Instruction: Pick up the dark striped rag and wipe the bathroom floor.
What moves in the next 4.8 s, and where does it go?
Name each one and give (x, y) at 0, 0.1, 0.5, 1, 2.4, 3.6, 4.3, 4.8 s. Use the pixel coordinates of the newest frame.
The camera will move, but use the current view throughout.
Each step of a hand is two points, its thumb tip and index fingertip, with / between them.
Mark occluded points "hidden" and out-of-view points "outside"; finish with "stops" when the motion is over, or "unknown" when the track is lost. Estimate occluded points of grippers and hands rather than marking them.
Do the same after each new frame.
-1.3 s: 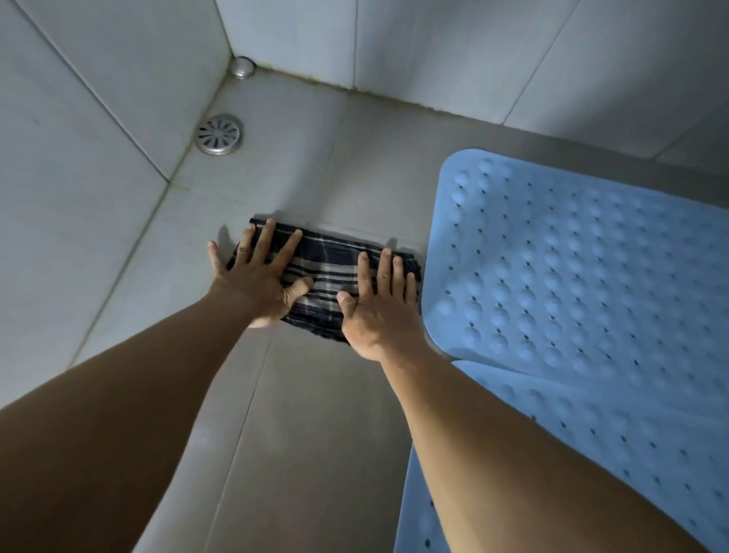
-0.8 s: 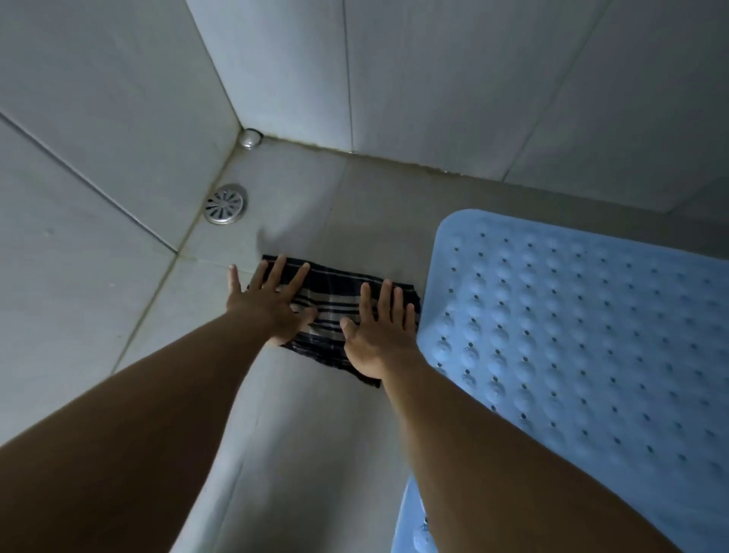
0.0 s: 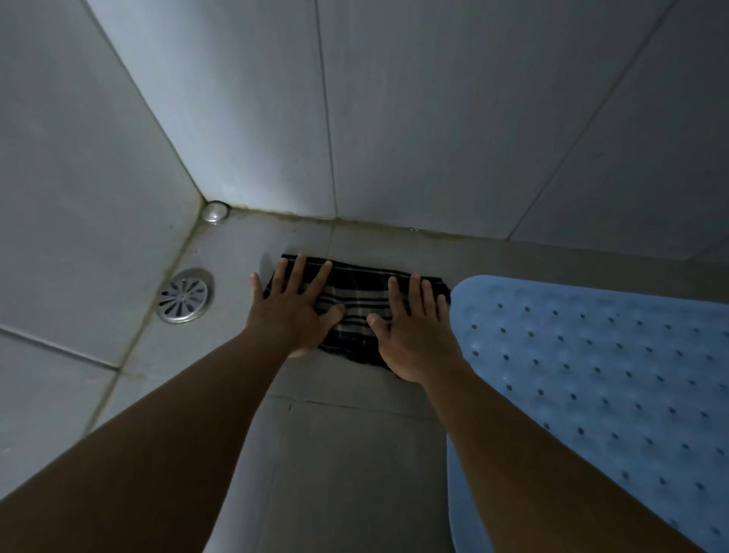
dark striped rag: (355, 310) (361, 299) (364, 274) (368, 269) hidden hidden hidden hidden
left hand: (343, 304)/(326, 259) (347, 290)/(330, 248) (331, 250)/(332, 224) (323, 228)/(313, 226) unknown
right hand: (374, 312)/(394, 275) (378, 299)/(397, 264) (398, 269)/(399, 236) (416, 241)/(427, 246) unknown

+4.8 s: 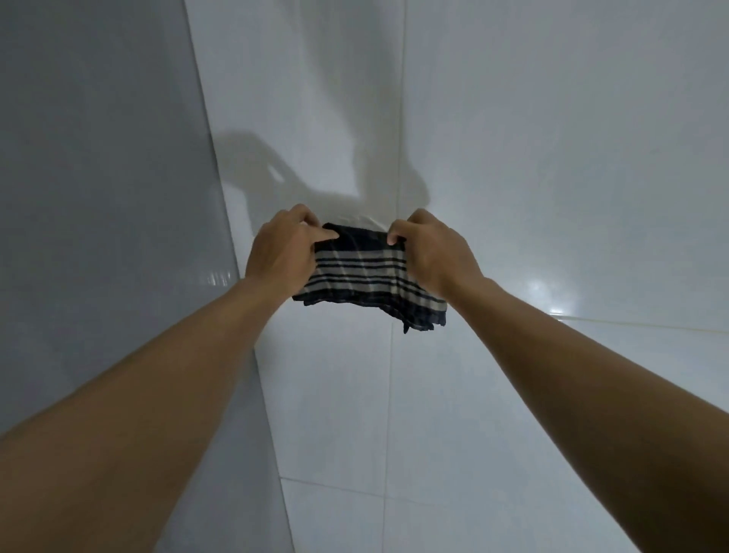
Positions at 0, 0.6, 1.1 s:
dark striped rag: (360, 270) (359, 282) (360, 286)
left hand: (306, 245)/(333, 230) (313, 273)/(334, 246) (315, 262)/(324, 254)
right hand: (416, 243)/(391, 238) (395, 271)/(382, 254) (394, 279)/(380, 262)

